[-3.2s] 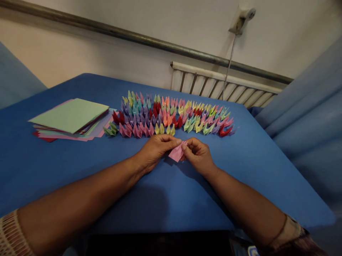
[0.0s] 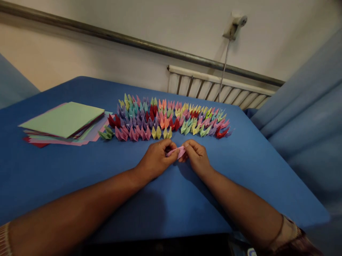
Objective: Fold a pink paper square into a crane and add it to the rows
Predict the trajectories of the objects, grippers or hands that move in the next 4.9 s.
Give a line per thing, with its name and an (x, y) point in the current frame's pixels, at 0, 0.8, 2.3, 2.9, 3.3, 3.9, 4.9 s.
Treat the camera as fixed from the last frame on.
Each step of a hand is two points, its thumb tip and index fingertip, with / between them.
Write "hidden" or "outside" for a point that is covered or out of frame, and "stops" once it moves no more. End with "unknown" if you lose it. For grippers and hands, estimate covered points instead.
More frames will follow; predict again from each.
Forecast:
pink folded paper crane: (178, 151) (176, 154) (174, 156) (173, 157) (173, 157) (175, 151) (180, 150)
left hand: (180, 152)/(176, 154) (180, 147)/(174, 151) (179, 146)/(173, 151) (180, 145)/(172, 152) (180, 146)/(172, 153) (178, 141)/(173, 152) (180, 153)/(178, 152)
right hand: (183, 142)/(181, 152) (179, 147)/(179, 149) (178, 148)/(178, 151) (178, 149)/(177, 151) (178, 149)/(177, 152) (179, 146)/(180, 149) (182, 143)/(184, 146)

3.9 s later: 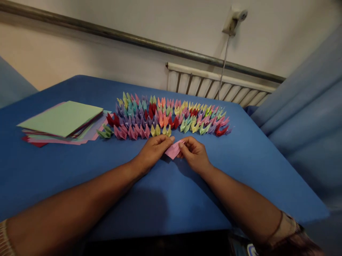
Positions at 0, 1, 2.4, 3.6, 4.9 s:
pink folded paper crane: (174, 149) (179, 148) (178, 139) stops
left hand: (177, 139)/(172, 150) (179, 150)/(177, 150) (178, 141)/(176, 144) (182, 147)/(177, 139) (181, 147)/(174, 146)

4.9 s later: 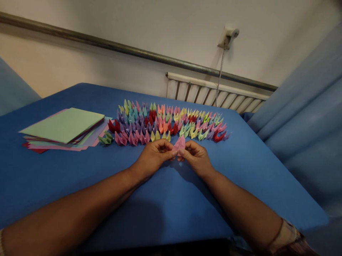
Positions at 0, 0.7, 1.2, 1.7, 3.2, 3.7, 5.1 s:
pink folded paper crane: (180, 146) (176, 145) (175, 147) (177, 149) (176, 155) (176, 152) (177, 150)
left hand: (181, 153)/(174, 152) (179, 150)/(173, 151) (180, 147)/(177, 144) (182, 152)/(180, 151) (181, 151)/(177, 156) (181, 150)/(177, 154) (178, 152)/(176, 151)

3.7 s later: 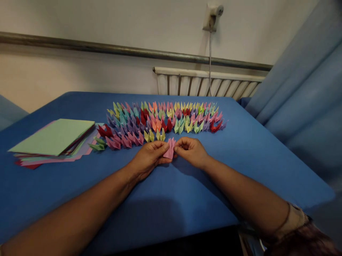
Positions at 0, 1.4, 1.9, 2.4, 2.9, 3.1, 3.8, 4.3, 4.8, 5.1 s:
left hand: (174, 146)/(171, 151) (173, 149)/(171, 148) (175, 152)/(172, 152) (174, 153)/(172, 153) (173, 153)/(173, 152) (174, 154)/(175, 153) (174, 156)/(174, 154) (176, 155)/(171, 153) (177, 154)/(174, 153) (179, 155)/(173, 158)

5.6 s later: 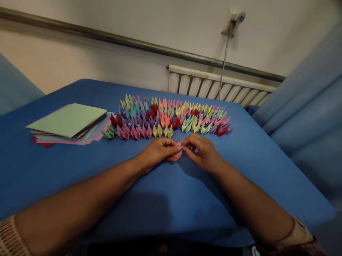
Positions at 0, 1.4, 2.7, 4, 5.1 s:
pink folded paper crane: (177, 150) (178, 143) stops
left hand: (186, 148)/(181, 152) (183, 144)/(181, 144) (180, 139)/(182, 138) (180, 145)/(184, 138) (184, 147)/(183, 141)
right hand: (185, 149)/(183, 150) (184, 147)/(180, 147) (185, 144)/(183, 146) (179, 144)/(183, 144) (181, 143)/(184, 146)

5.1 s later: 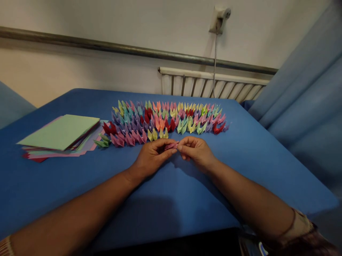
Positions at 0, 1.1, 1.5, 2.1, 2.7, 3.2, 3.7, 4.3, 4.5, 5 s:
left hand: (179, 151)/(179, 144) (177, 148)/(175, 147) (175, 147)/(172, 146) (174, 146)/(172, 145) (177, 148)/(174, 146) (179, 149)/(174, 147) (178, 151)/(173, 148) (180, 154)/(174, 151) (179, 152)/(173, 150) (177, 149)/(174, 146)

